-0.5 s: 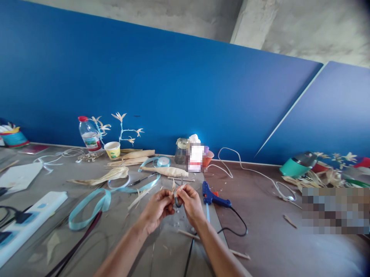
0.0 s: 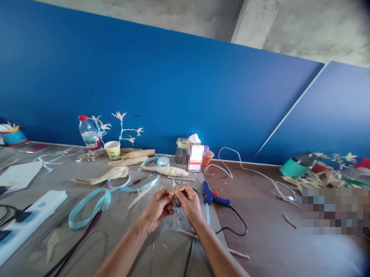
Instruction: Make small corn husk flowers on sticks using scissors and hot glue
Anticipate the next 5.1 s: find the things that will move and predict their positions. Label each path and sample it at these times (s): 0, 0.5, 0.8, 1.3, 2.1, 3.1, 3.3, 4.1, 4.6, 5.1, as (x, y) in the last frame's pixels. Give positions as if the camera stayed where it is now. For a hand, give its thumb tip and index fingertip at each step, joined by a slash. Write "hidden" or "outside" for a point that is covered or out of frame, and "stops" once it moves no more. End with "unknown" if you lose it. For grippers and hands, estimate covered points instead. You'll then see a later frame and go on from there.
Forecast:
small corn husk flower: (174, 189) (174, 189) (175, 190) (172, 188) (174, 188) (176, 190) (177, 190) (176, 191) (168, 185) (166, 185)
small corn husk petal: (181, 190) (180, 192) (180, 193) (176, 192) (181, 190) (182, 190) (182, 191) (181, 190) (173, 184) hidden
left hand: (175, 196)/(172, 197) (177, 196)/(173, 198) (175, 194)/(173, 199) (172, 192)/(170, 196) (172, 193)/(171, 198) (176, 197)/(173, 197) (176, 199)/(171, 199) (176, 198)/(171, 199) (169, 193)/(164, 193) (167, 193)/(163, 191)
right hand: (176, 191)/(176, 192) (176, 192)/(176, 195) (177, 193)/(176, 195) (175, 193)/(176, 192) (176, 192)/(178, 195) (176, 196)/(177, 198) (175, 196)/(178, 200) (177, 194)/(179, 199) (185, 183)/(182, 186) (218, 199)/(214, 188)

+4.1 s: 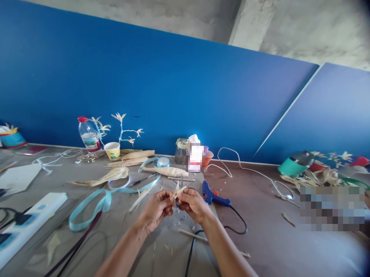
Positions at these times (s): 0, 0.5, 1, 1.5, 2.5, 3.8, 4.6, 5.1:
blue hot glue gun: (212, 197) (212, 197) (207, 195) (201, 198) (185, 207) (184, 208) (185, 208) (190, 206)
small corn husk flower: (176, 191) (169, 185) (167, 185) (166, 184) stops
small corn husk petal: (182, 190) (173, 184) hidden hidden hidden hidden hidden hidden
left hand: (176, 199)/(172, 200) (170, 193)/(165, 193) (168, 193)/(164, 191) (167, 193)/(163, 192) (167, 191)/(164, 190) stops
right hand: (178, 194)/(180, 199) (186, 183)/(182, 186) (218, 199)/(214, 188) unknown

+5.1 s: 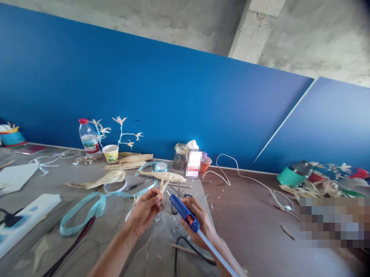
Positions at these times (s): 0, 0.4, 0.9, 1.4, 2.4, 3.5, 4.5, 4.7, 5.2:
blue hot glue gun: (185, 213) (201, 197) (204, 200) (208, 204) stops
small corn husk flower: (163, 187) (162, 187) (163, 187) (172, 192) (180, 202) (180, 201) (181, 200) (180, 200) (182, 205)
left hand: (162, 196)/(160, 194) (161, 196)/(159, 194) (162, 196)/(159, 195) (171, 202)/(167, 200) (179, 208)/(176, 209) (180, 209)/(176, 213) (180, 207)/(179, 205) (178, 206)/(178, 204) (180, 211)/(178, 215)
right hand: (185, 220)/(180, 207) (204, 207)/(201, 190) (214, 214)/(207, 200) (190, 202)/(185, 202) (180, 209)/(178, 210) (179, 208)/(178, 210) (180, 206)/(179, 210) (179, 207)/(176, 209) (186, 202)/(183, 205)

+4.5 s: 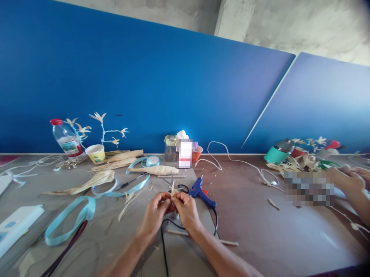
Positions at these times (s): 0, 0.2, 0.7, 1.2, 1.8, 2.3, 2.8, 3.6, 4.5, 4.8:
small corn husk flower: (173, 192) (172, 192) (173, 197) (175, 204) (172, 206) (174, 205) (174, 201) stops
left hand: (172, 199)/(172, 197) (170, 198)/(171, 196) (172, 202)/(171, 207) (173, 206)/(173, 212) (169, 205)/(171, 211) (171, 206)/(173, 207) (172, 205)/(169, 203) (171, 203)/(171, 209) (170, 202)/(171, 207) (170, 203)/(170, 205)
right hand: (172, 198)/(171, 202) (171, 199)/(168, 202) (177, 193)/(175, 197) (179, 197)/(182, 199) (192, 186)/(184, 194) (177, 200)/(178, 204) (178, 195)/(180, 200) (177, 195)/(178, 200) (179, 194)/(181, 199) (183, 194)/(186, 197)

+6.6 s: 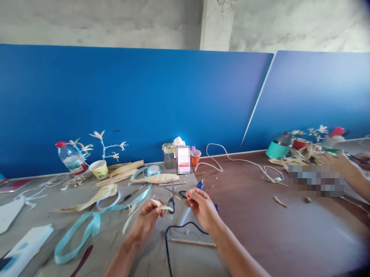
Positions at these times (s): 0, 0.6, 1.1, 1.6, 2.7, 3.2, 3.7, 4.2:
small corn husk flower: (161, 206) (7, 218) outside outside (143, 200) (145, 205) stops
narrow corn husk strip: (131, 215) (131, 215) (134, 215) (148, 203) (167, 194) (167, 193) (166, 193) (164, 194)
left hand: (160, 209)/(159, 210) (107, 196)/(105, 196) (107, 197)/(105, 196) (118, 196)/(117, 195) (146, 202)/(150, 201) (148, 203)/(152, 203) (143, 201)/(144, 194) (142, 196)/(145, 194)
right hand: (189, 192)/(190, 197) (165, 211)/(165, 211) (134, 219)/(131, 213) (148, 209)/(144, 211) (168, 197)/(171, 188) (168, 197)/(171, 188) stops

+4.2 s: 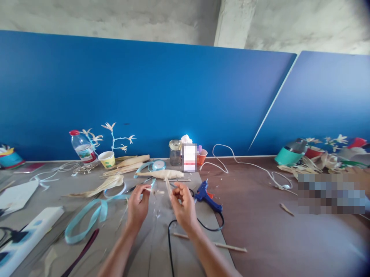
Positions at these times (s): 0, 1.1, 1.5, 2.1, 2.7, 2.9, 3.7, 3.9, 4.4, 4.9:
small corn husk flower: (160, 192) (160, 192) (160, 192) (160, 192) (160, 192) (160, 192) (164, 192) (169, 194) (169, 196) (152, 188)
narrow corn husk strip: (169, 189) (170, 189) (181, 184) (189, 181) (174, 189) (178, 192) (172, 191) (179, 188) (180, 189) (171, 190)
left hand: (148, 189)/(151, 188) (142, 184)/(141, 177) (132, 184)/(134, 181) (129, 184)/(128, 181) (130, 183)/(134, 178) (130, 184)/(136, 178) (135, 184)/(145, 181) (132, 184)/(135, 183) (169, 202)/(172, 201) (152, 192)/(153, 196)
right hand: (173, 194)/(175, 185) (173, 194)/(175, 185) (183, 188)/(186, 180) (190, 183)/(194, 176) (173, 193)/(173, 186) (173, 197)/(174, 194) (162, 200)/(162, 203) (169, 194)/(168, 196) (171, 193)/(169, 194) (168, 197)/(170, 193)

